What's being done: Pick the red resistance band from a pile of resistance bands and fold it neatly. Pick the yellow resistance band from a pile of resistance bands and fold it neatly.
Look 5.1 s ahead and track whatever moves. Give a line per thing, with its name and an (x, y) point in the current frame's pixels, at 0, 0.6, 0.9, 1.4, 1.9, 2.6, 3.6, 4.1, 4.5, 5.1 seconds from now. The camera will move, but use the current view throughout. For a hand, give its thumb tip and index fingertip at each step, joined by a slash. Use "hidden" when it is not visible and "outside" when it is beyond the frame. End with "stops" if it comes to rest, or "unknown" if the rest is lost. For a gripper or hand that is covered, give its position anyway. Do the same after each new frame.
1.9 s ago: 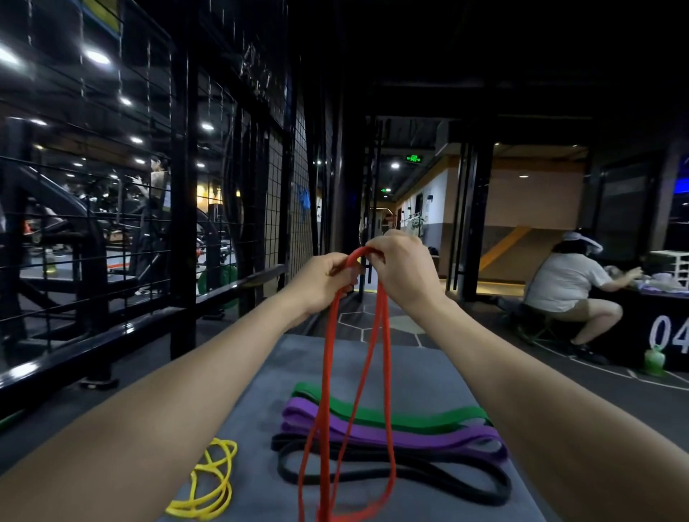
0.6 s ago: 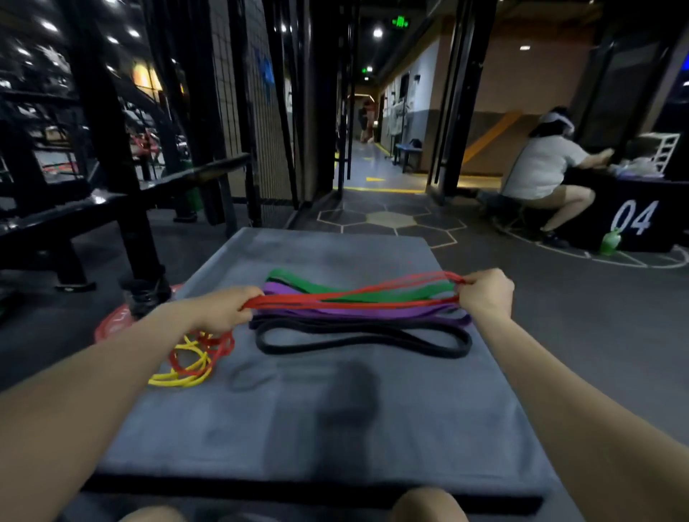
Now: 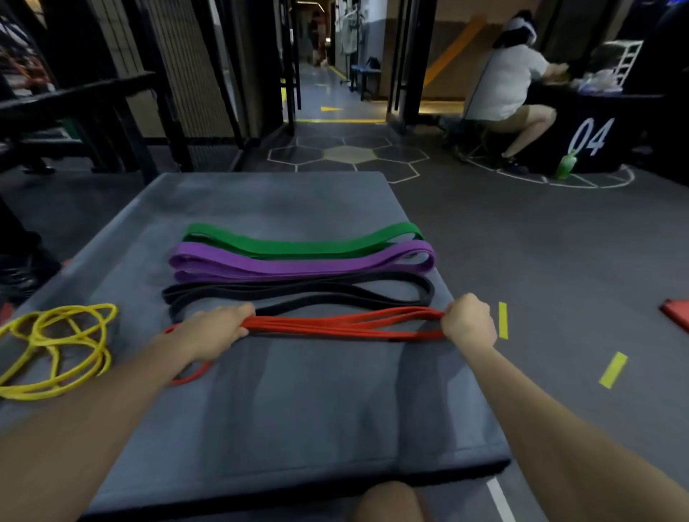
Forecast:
red resistance band: (318, 325) (340, 320) (253, 317) (227, 330) (223, 328) (224, 350) hidden hidden hidden hidden
yellow resistance band: (54, 347) (54, 347) (54, 347) (54, 347) (54, 347) outside outside outside hidden hidden
left hand: (247, 327)/(247, 319) (274, 321)/(279, 314) (232, 332)/(245, 307) (207, 344)/(217, 313) (198, 336)/(210, 306) (121, 361)/(123, 331) (16, 362)/(20, 374) outside outside unknown
right hand: (456, 317)/(459, 314) (298, 325)/(295, 312) (292, 316)/(287, 307) (286, 322)/(283, 309) (286, 322)/(282, 309) (196, 341)/(196, 323) (60, 352)/(54, 365) outside outside unknown

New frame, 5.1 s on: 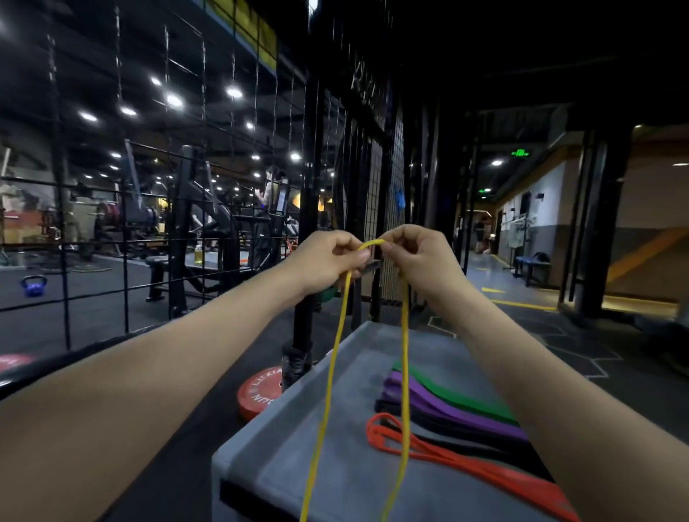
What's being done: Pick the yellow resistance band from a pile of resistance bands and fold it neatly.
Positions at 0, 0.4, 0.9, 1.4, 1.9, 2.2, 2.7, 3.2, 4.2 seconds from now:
yellow resistance band: (337, 344) (371, 331) (399, 287) (347, 331) (394, 337) (416, 327) (406, 344) (389, 299) (387, 286)
left hand: (368, 252)/(372, 257) (380, 197)/(387, 199) (324, 180)/(332, 177) (348, 180)/(354, 177) (299, 185)/(304, 181) (265, 202)/(270, 200) (354, 298)/(350, 295) (349, 258)/(358, 274) (379, 265)/(388, 284)
right hand: (382, 241)/(376, 245) (371, 238)/(362, 252) (385, 273)/(378, 281) (345, 290)/(328, 295) (375, 293)/(364, 303) (430, 339)/(421, 349) (395, 324)/(405, 344) (395, 310)/(388, 325) (384, 266)/(386, 286)

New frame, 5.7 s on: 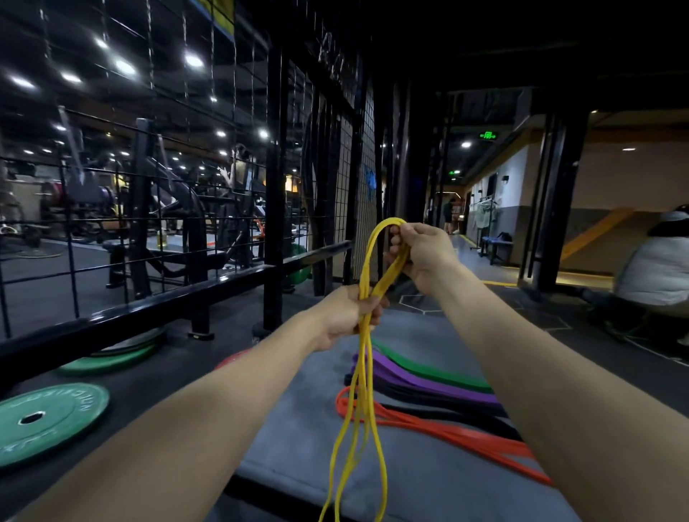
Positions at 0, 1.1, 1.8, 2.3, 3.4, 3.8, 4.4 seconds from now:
yellow resistance band: (366, 350) (350, 307) (281, 345) (309, 308) outside outside outside
left hand: (378, 298)/(386, 304) (343, 307)/(347, 324) (325, 309)/(321, 322) (284, 313)/(287, 331) outside outside outside
right hand: (403, 226)/(388, 233) (467, 250)/(456, 255) (335, 308)/(330, 306) (345, 311)/(344, 316) outside outside outside

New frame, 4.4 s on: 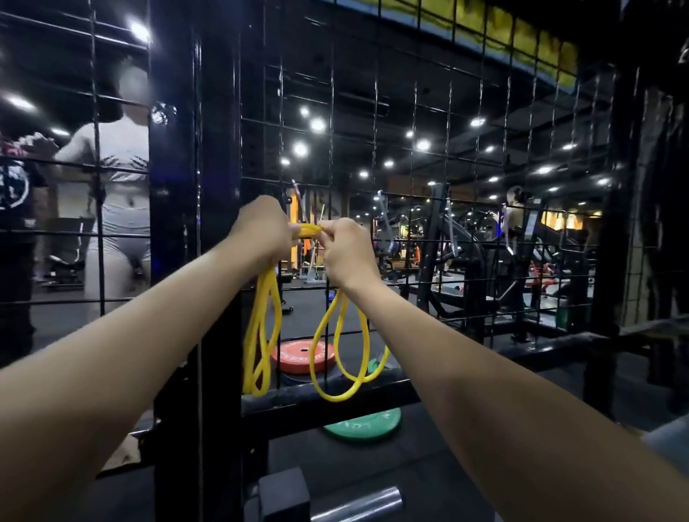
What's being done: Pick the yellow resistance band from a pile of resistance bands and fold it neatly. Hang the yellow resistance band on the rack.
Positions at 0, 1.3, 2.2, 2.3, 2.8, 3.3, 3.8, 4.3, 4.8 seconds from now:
yellow resistance band: (307, 230) (304, 268) (272, 271) stops
left hand: (300, 227)/(290, 232) (279, 305)/(282, 243) (511, 418)/(511, 389) (579, 455)/(577, 426) outside outside outside outside outside
right hand: (321, 229)/(314, 244) (320, 303)/(319, 283) (538, 425)/(531, 396) (612, 467)/(601, 442) outside outside outside outside outside

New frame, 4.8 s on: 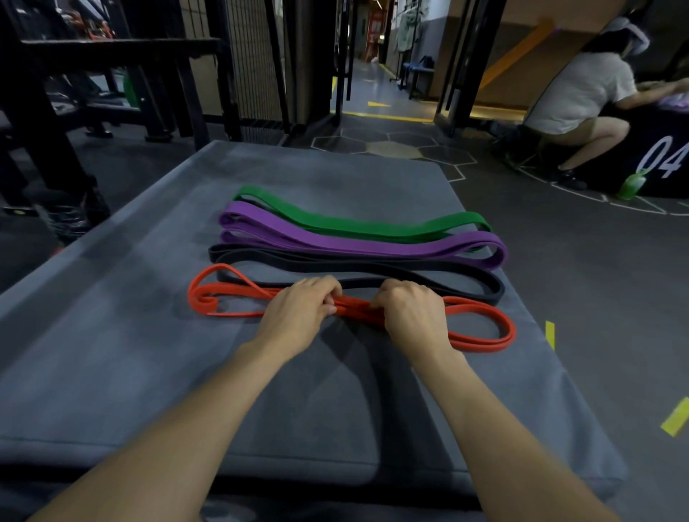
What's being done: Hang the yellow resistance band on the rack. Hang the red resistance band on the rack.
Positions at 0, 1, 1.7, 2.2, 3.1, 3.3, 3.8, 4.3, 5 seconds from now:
red resistance band: (355, 309) (353, 315) (334, 309) outside hidden hidden hidden hidden hidden
left hand: (334, 305)/(340, 294) (338, 307)/(341, 296) (309, 306)/(312, 296) outside unknown
right hand: (385, 306)/(375, 309) (372, 317)/(371, 295) (355, 313)/(346, 301) (108, 182)/(82, 162) unknown

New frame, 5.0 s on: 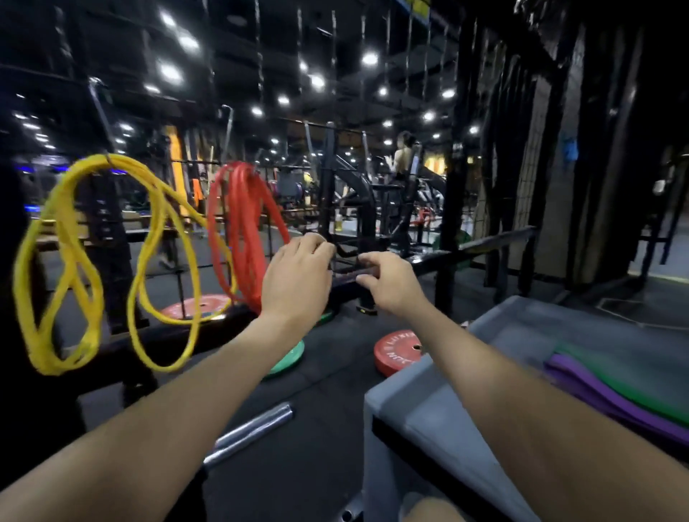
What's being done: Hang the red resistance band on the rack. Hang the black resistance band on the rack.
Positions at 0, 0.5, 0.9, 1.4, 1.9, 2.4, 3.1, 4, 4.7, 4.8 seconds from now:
black resistance band: (635, 430) (635, 430) (635, 430) outside outside outside outside (516, 273) (346, 166) (343, 167)
left hand: (325, 268)/(330, 246) (491, 357)/(491, 338) (617, 445)/(618, 416) outside outside outside outside (469, 282)/(461, 278) (336, 170)/(328, 169) (331, 169)/(324, 167)
right hand: (357, 276)/(358, 256) (515, 364)/(510, 362) (669, 466)/(667, 442) outside outside outside outside (497, 289)/(499, 278) (365, 171)/(361, 159) (359, 169)/(357, 160)

